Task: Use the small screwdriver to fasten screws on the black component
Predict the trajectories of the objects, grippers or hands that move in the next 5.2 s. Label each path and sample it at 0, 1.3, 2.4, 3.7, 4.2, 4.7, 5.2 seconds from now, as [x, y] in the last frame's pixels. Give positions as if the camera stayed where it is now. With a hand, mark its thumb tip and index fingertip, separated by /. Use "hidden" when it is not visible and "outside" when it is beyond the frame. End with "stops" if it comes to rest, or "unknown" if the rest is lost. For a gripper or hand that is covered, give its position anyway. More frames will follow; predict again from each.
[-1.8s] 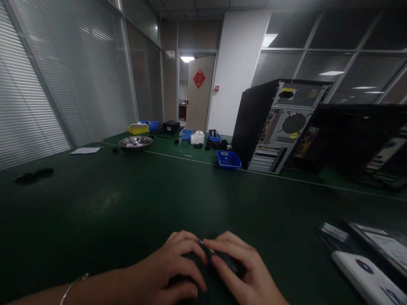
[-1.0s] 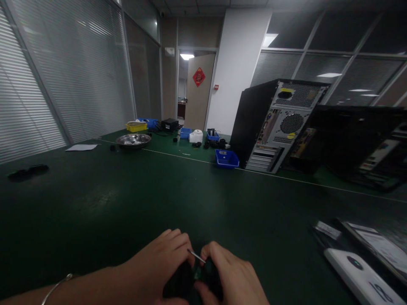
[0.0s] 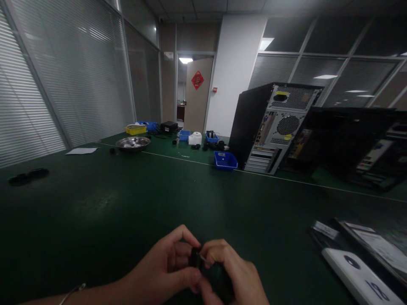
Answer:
small green-handled screwdriver: [216, 274] [213, 257] [215, 263] [216, 265] [216, 257] [216, 265] [216, 265]
black component with green circuit board: [195, 259] [185, 242] [184, 247] [193, 242] [186, 238] [186, 248] [186, 248]
left hand: [208, 279]/[200, 255] [194, 248]/[200, 239] [190, 256]/[200, 250] [195, 246]/[202, 234] [191, 244]/[199, 235] [191, 254]/[201, 245] [193, 259]/[201, 247]
right hand: [207, 276]/[207, 272] [209, 262]/[193, 246] [209, 264]/[193, 253] [205, 264]/[189, 257] [210, 260]/[195, 248] [208, 264]/[191, 254] [207, 264]/[193, 256]

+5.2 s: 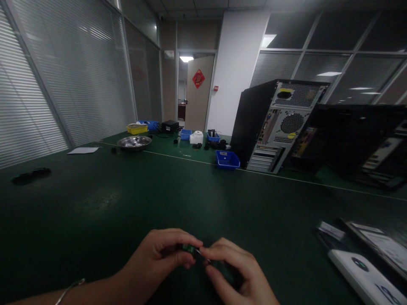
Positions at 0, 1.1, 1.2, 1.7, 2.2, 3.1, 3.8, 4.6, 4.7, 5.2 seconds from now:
small green-handled screwdriver: [219, 267] [222, 257] [222, 258] [218, 264] [216, 266] [227, 269] [218, 285] [240, 262] [240, 264] [246, 269]
black component with green circuit board: [189, 250] [188, 276] [189, 279] [197, 281] [198, 281] [201, 266] [200, 264] [194, 251] stops
left hand: [196, 261]/[204, 249] [198, 289]/[195, 287] [199, 299]/[194, 287] outside/[199, 264] outside/[201, 272] [213, 296]/[211, 256] [210, 275]/[206, 267] [199, 258]/[202, 246] [198, 258]/[202, 246] [196, 261]/[200, 245]
right hand: [210, 266]/[196, 258] [212, 256]/[207, 257] [215, 261]/[208, 257] [223, 290]/[206, 266] [220, 290]/[206, 270] [214, 276]/[216, 268] [202, 293]/[206, 286] [214, 251]/[231, 274] [214, 253]/[231, 276] [218, 249]/[233, 291]

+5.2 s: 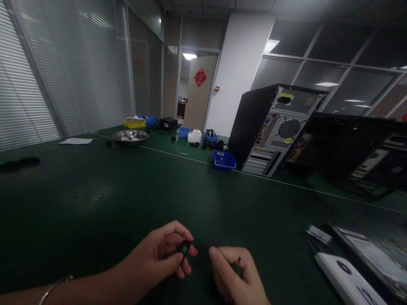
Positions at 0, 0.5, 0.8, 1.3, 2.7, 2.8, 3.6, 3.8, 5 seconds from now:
small green-handled screwdriver: [237, 268] [230, 271] [228, 274] [226, 276] [225, 278] [226, 279] [213, 258] [213, 258] [209, 267]
left hand: [187, 259]/[192, 243] [188, 257]/[193, 242] [188, 258]/[193, 244] [190, 259]/[193, 241] [186, 266]/[194, 248] [186, 266]/[194, 248] [188, 257]/[196, 250] [188, 256]/[196, 249] [190, 270]/[200, 258]
right hand: [210, 248]/[222, 289] [206, 249]/[220, 283] [202, 253]/[220, 285] [200, 262]/[214, 294] [196, 262]/[213, 298] [197, 262]/[212, 298] [201, 253]/[197, 267] [200, 254]/[195, 264] [197, 264]/[190, 273]

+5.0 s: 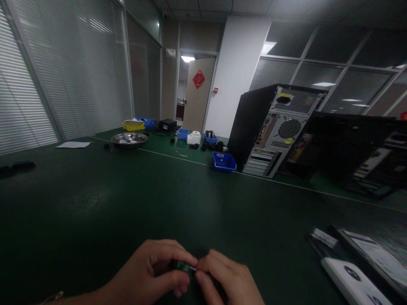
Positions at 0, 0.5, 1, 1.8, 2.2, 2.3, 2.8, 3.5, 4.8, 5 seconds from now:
small green-handled screwdriver: [211, 278] [216, 275] [216, 276] [217, 277] [216, 277] [216, 277] [217, 279] [224, 280] [233, 259] [233, 260]
black component with green circuit board: [182, 267] [180, 256] [180, 257] [183, 260] [185, 262] [188, 260] [186, 262] [193, 258] [192, 258] [194, 260]
left hand: [191, 283]/[201, 268] [187, 271]/[196, 263] [187, 276]/[187, 263] [182, 272]/[199, 249] [181, 270]/[205, 249] [182, 270]/[203, 249] [193, 269]/[202, 265] [197, 262]/[201, 253] [201, 272]/[199, 247] [199, 294]/[194, 260]
right hand: [198, 274]/[192, 285] [203, 269]/[200, 282] [202, 271]/[197, 285] [204, 271]/[197, 283] [204, 270]/[198, 283] [204, 272]/[197, 283] [205, 275]/[197, 289] [207, 275]/[200, 286] [221, 257]/[216, 261] [220, 264]/[214, 258]

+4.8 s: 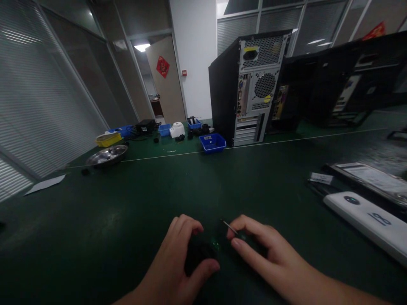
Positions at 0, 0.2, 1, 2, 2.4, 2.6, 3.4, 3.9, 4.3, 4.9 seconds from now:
small green-handled screwdriver: [242, 236] [242, 236] [236, 234] [238, 238] [237, 237] [235, 237] [239, 234] [236, 242] [235, 249] [231, 253]
black component with green circuit board: [202, 251] [206, 252] [205, 239] [206, 245] [208, 249] [207, 251] [209, 252] [205, 246] [205, 249] [203, 244]
left hand: [214, 261]/[207, 237] [219, 282]/[206, 251] [214, 262]/[207, 227] [215, 271]/[207, 234] [216, 279]/[210, 236] [215, 286]/[211, 240] [217, 292]/[212, 240] [216, 274]/[208, 234] [219, 279]/[210, 237] [211, 248]/[212, 225]
right hand: [230, 240]/[226, 245] [231, 246]/[223, 242] [221, 241]/[213, 233] [220, 243]/[214, 241] [213, 258]/[211, 242] [214, 263]/[209, 244] [213, 255]/[212, 243] [216, 251]/[206, 240] [216, 256]/[201, 246] [216, 256]/[201, 244]

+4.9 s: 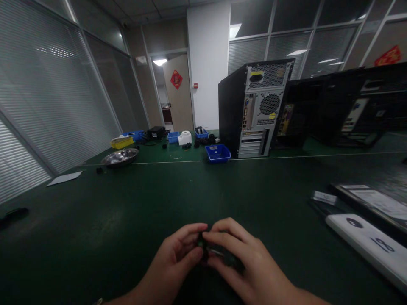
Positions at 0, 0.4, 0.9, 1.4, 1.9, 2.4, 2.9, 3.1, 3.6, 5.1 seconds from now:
small green-handled screwdriver: [228, 258] [229, 252] [228, 268] [214, 271] [227, 248] [224, 245] [225, 250] stops
black component with green circuit board: [202, 246] [201, 248] [203, 250] [203, 245] [199, 243] [194, 241] [193, 241] [193, 241] [194, 239] [193, 242]
left hand: [210, 249]/[212, 229] [209, 255]/[213, 241] [216, 268]/[208, 247] [216, 259]/[215, 242] [203, 245]/[210, 232] [195, 236]/[207, 232] [200, 246]/[206, 236] [202, 248]/[206, 236] [202, 244]/[204, 232] [200, 248]/[201, 239]
right hand: [214, 259]/[200, 245] [216, 254]/[205, 250] [219, 272]/[202, 258] [214, 261]/[203, 253] [215, 255]/[208, 245] [216, 248]/[202, 243] [218, 252]/[199, 243] [217, 251]/[198, 242] [216, 250]/[198, 241] [219, 252]/[200, 245]

